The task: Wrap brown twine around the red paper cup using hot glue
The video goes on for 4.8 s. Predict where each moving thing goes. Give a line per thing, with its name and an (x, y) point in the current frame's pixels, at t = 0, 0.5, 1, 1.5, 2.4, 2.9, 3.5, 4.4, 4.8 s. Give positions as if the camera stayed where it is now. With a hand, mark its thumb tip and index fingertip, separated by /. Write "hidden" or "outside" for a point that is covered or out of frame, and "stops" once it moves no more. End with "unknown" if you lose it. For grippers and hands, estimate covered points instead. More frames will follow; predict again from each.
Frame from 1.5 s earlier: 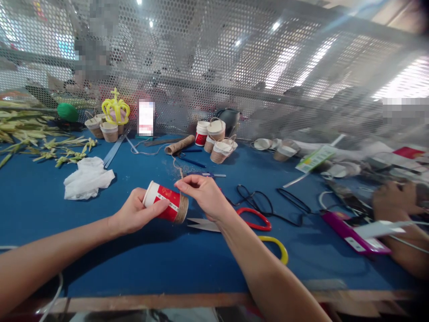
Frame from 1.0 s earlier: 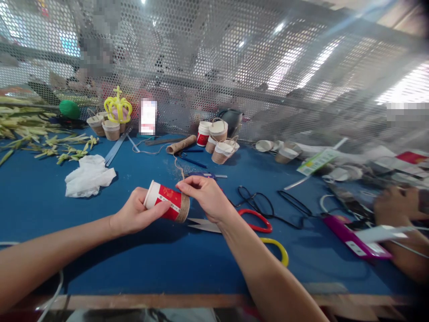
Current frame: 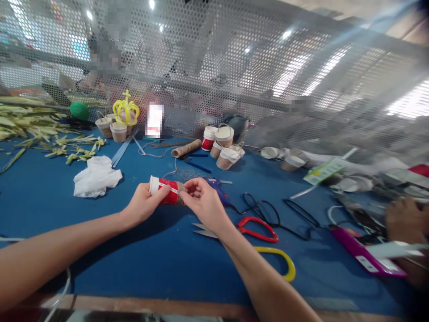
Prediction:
red paper cup with twine around its base: (168, 191) (168, 191) (168, 192) (167, 191) (169, 193) (171, 200) (167, 194) (167, 191) (167, 190)
blue hot glue gun: (214, 187) (214, 187) (214, 187) (214, 187) (214, 187) (214, 187) (214, 187) (213, 190) (208, 193)
right hand: (180, 192)/(185, 188) (180, 193)/(185, 189) (180, 194)/(185, 190) (191, 180)/(190, 188) (191, 180)/(184, 183) (185, 184)/(168, 189) (221, 172)/(219, 169) (201, 199)/(203, 198) (204, 202)/(203, 206)

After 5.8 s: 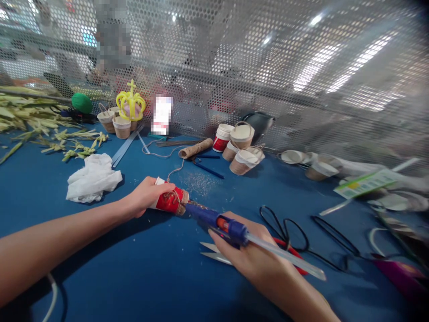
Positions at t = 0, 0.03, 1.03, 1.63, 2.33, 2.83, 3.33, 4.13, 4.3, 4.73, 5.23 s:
blue hot glue gun: (221, 224) (221, 225) (230, 215) (229, 220) (228, 222) (225, 228) (230, 221) (226, 212) (226, 211) (233, 186) (221, 191)
left hand: (176, 186)/(176, 195) (177, 186)/(177, 196) (179, 200)/(177, 210) (181, 194)/(183, 202) (180, 194)/(187, 199) (179, 193)/(177, 203) (181, 194)/(186, 200) (180, 197)/(177, 207) (180, 197)/(177, 208) (176, 196)/(169, 208) (177, 202)/(166, 214)
right hand: (214, 227)/(222, 239) (215, 227)/(222, 239) (222, 223)/(219, 233) (236, 233)/(215, 233) (234, 232)/(216, 232) (216, 231)/(219, 238) (234, 235)/(212, 233) (222, 229)/(213, 230) (219, 219)/(217, 229) (226, 191)/(227, 198) (220, 188)/(222, 195)

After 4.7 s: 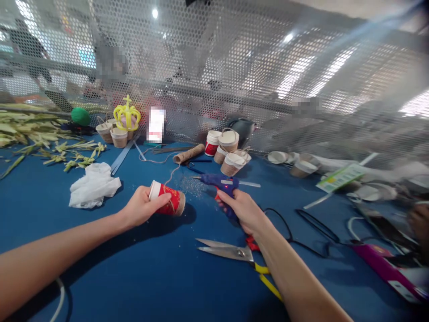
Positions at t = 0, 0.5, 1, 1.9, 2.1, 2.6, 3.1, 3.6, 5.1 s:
red paper cup with twine around its base: (168, 199) (169, 202) (172, 209) (168, 214) (171, 214) (172, 214) (172, 213) (172, 214) (162, 197)
blue hot glue gun: (221, 184) (212, 189) hidden hidden hidden hidden hidden hidden (214, 195)
brown twine strand: (172, 174) (173, 176) (181, 186) (190, 194) (190, 195) (191, 195) (188, 192) (190, 193) (168, 175)
left hand: (172, 196)/(165, 208) (172, 200)/(163, 213) (177, 206)/(166, 217) (176, 198)/(170, 208) (177, 201)/(172, 212) (178, 204)/(172, 214) (173, 211)/(157, 227) (174, 212)/(161, 226) (167, 182)/(166, 191)
right hand: (216, 189)/(218, 196) (212, 187)/(214, 194) (178, 185)/(177, 186) (192, 183)/(191, 187) (190, 184)/(190, 189) (190, 184)/(190, 190) (184, 191)/(185, 197) (187, 187)/(187, 192) (178, 203)/(177, 199)

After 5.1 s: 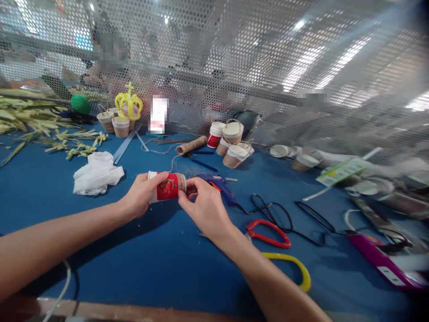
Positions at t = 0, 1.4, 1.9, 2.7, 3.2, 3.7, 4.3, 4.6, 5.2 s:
red paper cup with twine around its base: (167, 186) (166, 187) (173, 183) (181, 204) (180, 210) (171, 195) (167, 188) stops
blue hot glue gun: (218, 185) (218, 185) (218, 185) (218, 185) (218, 185) (218, 183) (218, 186) (213, 194) (210, 199)
brown twine strand: (173, 165) (172, 165) (175, 163) (186, 176) (178, 176) (171, 167) (166, 165) stops
left hand: (172, 171)/(170, 180) (169, 171)/(172, 177) (175, 178)/(180, 184) (185, 205)/(182, 211) (186, 199)/(174, 210) (176, 183)/(170, 195) (171, 178)/(163, 189) (171, 178)/(165, 188) (172, 177)/(169, 186)
right hand: (182, 192)/(181, 189) (181, 193)/(180, 188) (191, 179)/(191, 183) (196, 186)/(182, 190) (194, 182)/(183, 187) (222, 191)/(221, 191) (205, 197)/(204, 202) (206, 202)/(211, 211) (206, 208)/(204, 213)

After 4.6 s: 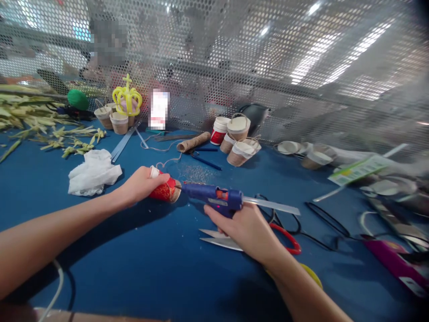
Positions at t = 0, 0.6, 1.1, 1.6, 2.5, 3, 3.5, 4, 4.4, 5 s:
blue hot glue gun: (216, 196) (212, 201) (211, 205) (215, 198) (215, 196) (211, 205) (209, 207) (214, 195) (215, 196) (212, 199)
left hand: (170, 177)/(164, 188) (171, 177)/(168, 187) (170, 174)/(165, 186) (172, 180)/(166, 192) (172, 182)/(167, 193) (170, 178)/(163, 189) (169, 177)/(163, 189) (172, 184)/(161, 198) (172, 183)/(164, 194) (170, 177)/(163, 189)
right hand: (207, 204)/(213, 214) (207, 211)/(205, 216) (206, 212)/(209, 218) (209, 206)/(211, 215) (209, 204)/(213, 215) (210, 212)/(208, 218) (210, 213)/(206, 218) (207, 202)/(214, 217) (206, 205)/(222, 227) (210, 206)/(208, 213)

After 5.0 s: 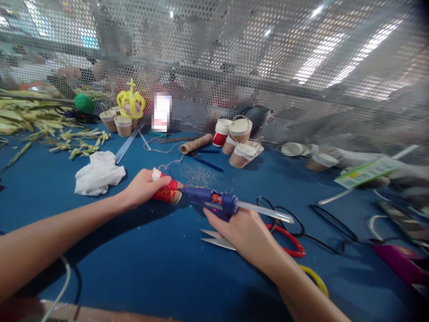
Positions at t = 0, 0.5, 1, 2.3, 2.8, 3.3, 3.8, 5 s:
red paper cup with twine around its base: (166, 189) (166, 188) (169, 189) (180, 208) (176, 201) (177, 208) (179, 208) (175, 192)
blue hot glue gun: (213, 199) (210, 205) (215, 194) (230, 188) stops
brown twine strand: (169, 165) (168, 164) (171, 164) (180, 169) (204, 183) (200, 185) (198, 187) (189, 171)
left hand: (172, 178)/(165, 189) (172, 177)/(167, 188) (174, 183)/(168, 194) (184, 207)/(164, 216) (183, 196)/(179, 198) (184, 201)/(178, 202) (184, 205)/(179, 208) (178, 187)/(179, 188)
right hand: (212, 206)/(209, 214) (210, 210)/(205, 215) (210, 201)/(208, 207) (179, 179)/(173, 186) (210, 165)/(208, 171) (203, 167)/(202, 177) (199, 172)/(200, 182) (196, 174)/(195, 186)

